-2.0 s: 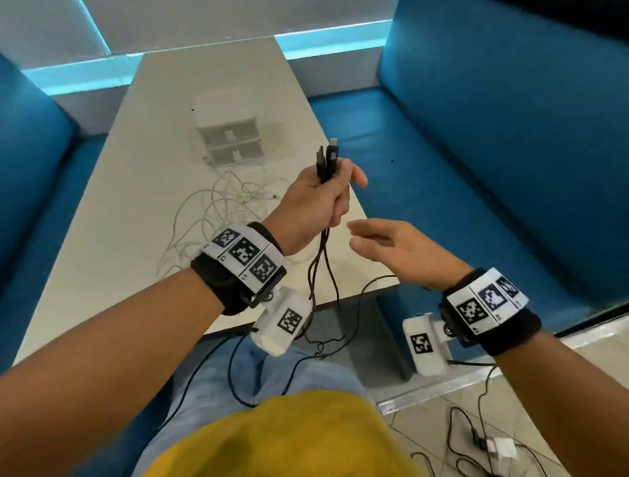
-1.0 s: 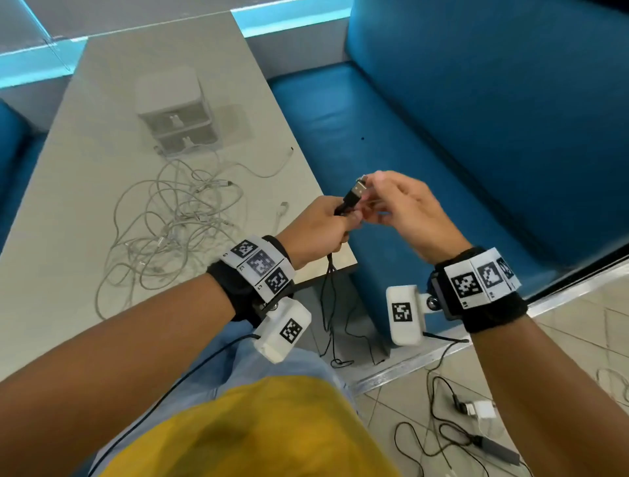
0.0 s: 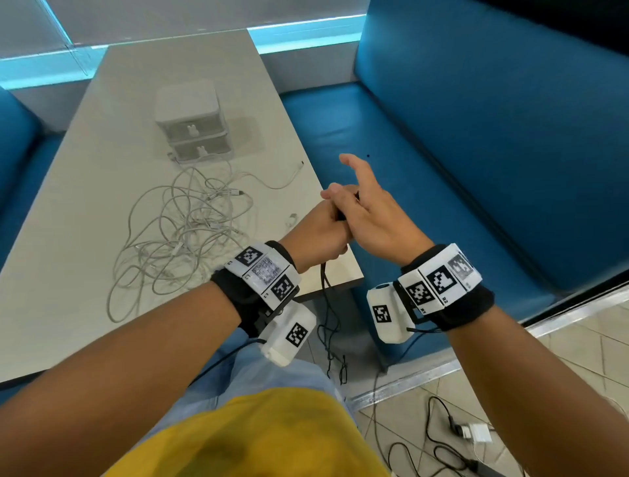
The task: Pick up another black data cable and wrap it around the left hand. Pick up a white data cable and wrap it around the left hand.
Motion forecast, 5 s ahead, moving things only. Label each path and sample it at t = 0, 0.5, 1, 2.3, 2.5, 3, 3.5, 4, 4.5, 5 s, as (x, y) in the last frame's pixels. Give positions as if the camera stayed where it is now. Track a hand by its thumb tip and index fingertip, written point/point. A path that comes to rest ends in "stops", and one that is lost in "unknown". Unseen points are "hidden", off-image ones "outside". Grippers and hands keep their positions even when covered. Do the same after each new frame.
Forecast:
bunch of black data cables: (325, 275) (333, 257) (244, 233) (126, 280) (116, 294) (162, 286) (161, 286) (155, 292) (116, 319) (96, 322)
white data cable: hidden (271, 237) (271, 237) (271, 237) (271, 237) (292, 255) (266, 233) (207, 258) (178, 277) (172, 265)
tangle of white cables: (184, 231) (184, 231) (184, 231) (184, 231) (184, 231) (184, 231) (184, 231) (184, 231) (184, 231) (188, 203)
left hand: (351, 228)/(363, 222) (353, 173)/(348, 199) (177, 135)/(176, 153) (85, 165)/(106, 207) (70, 187)/(90, 226) (165, 198)/(167, 221) (141, 201)/(152, 221) (119, 212)/(135, 231) (101, 243)/(105, 256) (61, 252)/(71, 262)
right hand: (333, 184)/(332, 160) (362, 156)/(325, 168) (322, 258)/(332, 286) (102, 184)/(90, 180) (181, 194)/(186, 198) (271, 222)/(302, 228) (214, 194)/(218, 189) (148, 231)/(163, 221) (152, 281)/(141, 276) (173, 221)/(182, 213)

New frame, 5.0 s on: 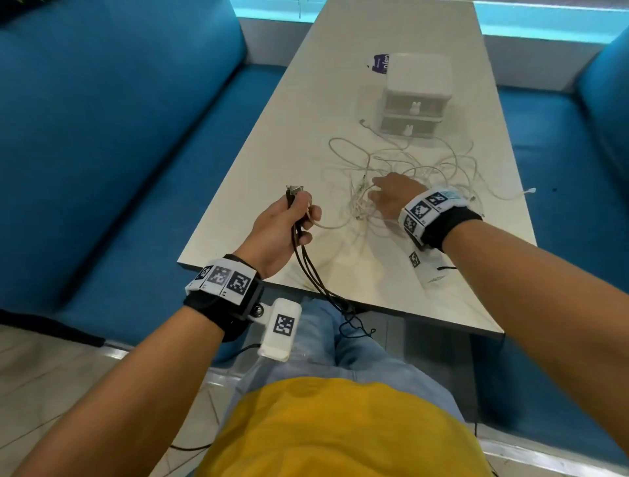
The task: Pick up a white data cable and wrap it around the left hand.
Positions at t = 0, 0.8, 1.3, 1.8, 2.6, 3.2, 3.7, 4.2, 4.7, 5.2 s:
bunch of black data cables: (307, 264) (342, 243) (357, 232) (342, 225) (350, 219) (345, 212) (364, 210) (345, 228) (403, 241) (546, 310)
white data cable: (332, 226) (358, 215) (412, 155) (367, 170) (421, 167) (449, 156) (363, 197) (464, 158) (389, 244) (483, 339)
tangle of white cables: (393, 182) (414, 176) (418, 201) (394, 216) (417, 197) stops
left hand: (305, 193)/(310, 205) (360, 165)/(375, 140) (396, 173)/(398, 169) (366, 148)/(370, 154) (395, 165)/(393, 145) (374, 124)/(389, 123) (398, 126)/(421, 115) (404, 161)/(398, 171) (495, 218)/(480, 217) outside
right hand: (372, 193)/(375, 187) (389, 201)/(389, 202) (404, 123)/(399, 110) (389, 224)/(392, 190) (394, 144)/(391, 153) (385, 188)/(379, 179) (395, 155)/(394, 155) (430, 113)/(420, 111) (495, 211)/(486, 227) (588, 366)/(594, 365)

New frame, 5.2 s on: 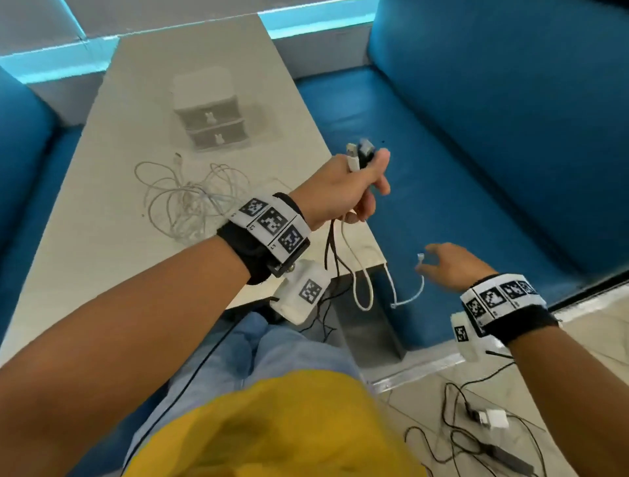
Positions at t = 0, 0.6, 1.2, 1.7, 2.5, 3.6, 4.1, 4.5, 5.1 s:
bunch of black data cables: (332, 244) (383, 260) (375, 284) (359, 285) (278, 239) (169, 268) (168, 269) (145, 245) (173, 263)
white data cable: (366, 285) (401, 285) (381, 301) (355, 324) (281, 239) (196, 290) (192, 286) (176, 281) hidden
white data cable: hidden hidden hidden hidden hidden (203, 214) (173, 229) (177, 187) (177, 102)
left hand: (386, 151)/(382, 192) (445, 165)/(435, 209) (422, 229)/(405, 246) (387, 218)/(400, 222) (262, 125)/(256, 160) (177, 197)/(174, 196) (171, 200)/(176, 192) (82, 146)/(103, 156) (178, 168)/(190, 184)
right hand: (416, 268)/(425, 264) (390, 330)/(395, 345) (417, 165)/(385, 185) (360, 179)/(363, 210) (323, 267)/(317, 281) (212, 207)/(191, 214) (161, 210)/(169, 224) (204, 186)/(204, 192) (169, 92)/(160, 86)

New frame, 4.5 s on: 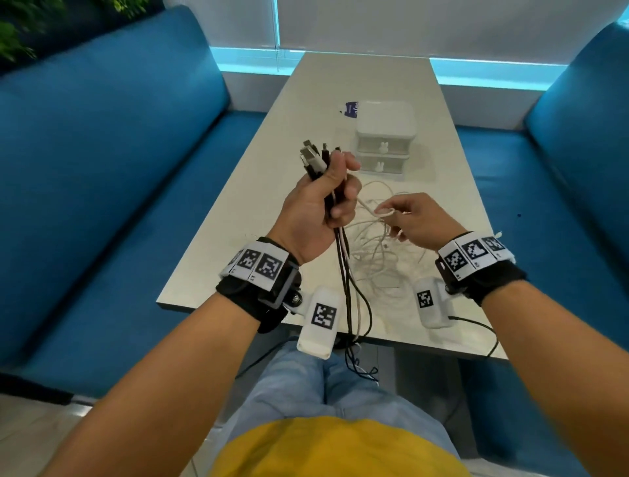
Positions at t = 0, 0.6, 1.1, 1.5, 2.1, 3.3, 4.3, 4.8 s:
bunch of black data cables: (343, 256) (334, 273) (310, 254) (288, 257) (313, 257) (291, 281) (304, 284) (360, 278)
white data cable: (371, 209) (420, 141) (359, 180) (337, 181) (399, 224) (423, 148) (370, 183) (451, 245)
left hand: (334, 156)/(350, 171) (378, 194)/(377, 209) (321, 163)/(332, 179) (313, 173)/(321, 186) (351, 192)/(352, 163) (318, 201)/(322, 207) (355, 204)/(348, 218) (411, 225)/(414, 210)
right hand: (379, 213)/(375, 218) (434, 136)/(423, 127) (406, 236)/(414, 231) (359, 157)/(352, 179) (358, 205)/(356, 189) (448, 140)/(439, 123) (363, 198)/(361, 129) (455, 227)/(448, 240)

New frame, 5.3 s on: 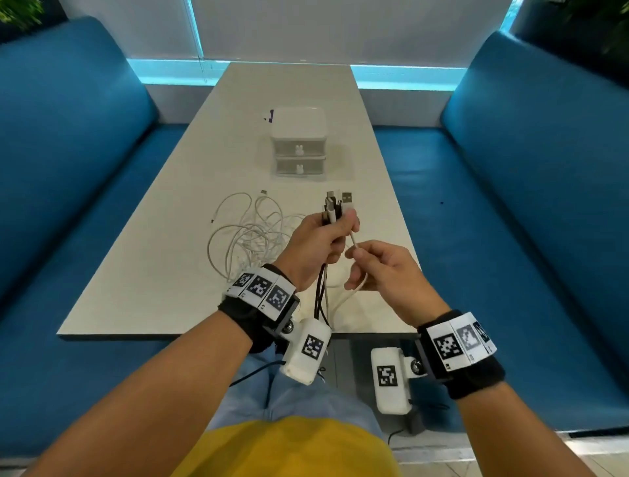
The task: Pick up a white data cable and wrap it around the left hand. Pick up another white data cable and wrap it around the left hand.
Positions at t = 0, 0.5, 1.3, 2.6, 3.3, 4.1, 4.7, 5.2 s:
bunch of black data cables: (321, 285) (358, 295) (367, 332) (384, 344) (379, 338) (374, 296) (394, 304) (388, 347)
white data cable: hidden (367, 319) (378, 364) hidden hidden hidden hidden hidden
white data cable: (356, 280) (398, 323) (401, 370) (398, 364) (397, 360) (381, 300) (418, 343) (391, 353)
left hand: (352, 210)/(354, 232) (386, 208)/(379, 238) (438, 276)/(436, 305) (423, 302)/(425, 302) (423, 296)/(441, 291) (385, 188)/(376, 218) (454, 208)/(435, 243) (447, 301)/(413, 304)
right hand: (356, 251)/(345, 259) (409, 307)/(406, 334) (407, 429)/(412, 425) (406, 247)/(413, 293) (407, 244)/(393, 272) (401, 320)/(392, 348) (426, 398)/(427, 414) (451, 247)/(434, 266)

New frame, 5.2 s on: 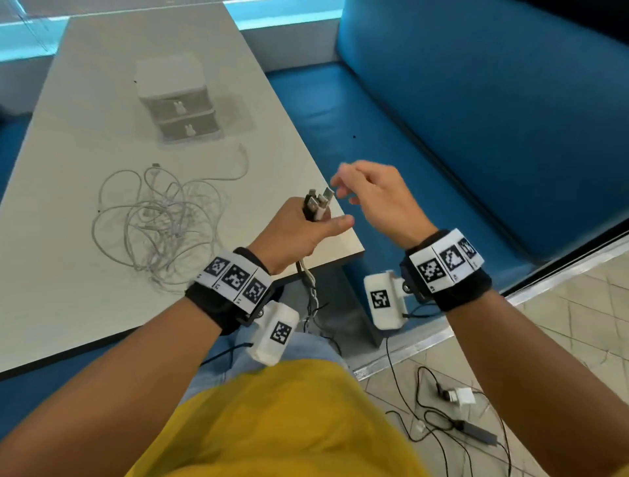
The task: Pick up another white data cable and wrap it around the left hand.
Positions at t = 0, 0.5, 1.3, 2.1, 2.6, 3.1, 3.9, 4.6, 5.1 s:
bunch of black data cables: (308, 275) (277, 269) (274, 263) (260, 257) (253, 255) (230, 267) (163, 311) (112, 326) (121, 333)
white data cable: (312, 280) (304, 286) (297, 282) (282, 275) (277, 274) (255, 286) (178, 314) (135, 327) (145, 332)
tangle of white cables: (159, 226) (159, 226) (159, 226) (159, 226) (159, 226) (159, 226) (159, 226) (171, 251) (203, 251)
left hand: (350, 217)/(317, 228) (307, 212)/(311, 207) (294, 208)/(290, 208) (283, 199)/(276, 207) (273, 200)/(256, 206) (255, 201)/(229, 212) (184, 236)/(168, 248) (81, 248)/(90, 285) (91, 251)/(104, 284)
right hand: (341, 166)/(332, 188) (261, 157)/(252, 190) (271, 194)/(267, 182) (259, 177)/(260, 174) (250, 172)/(249, 171) (207, 171)/(208, 175) (92, 200)/(103, 212) (129, 208)/(136, 218) (183, 249)/(181, 251)

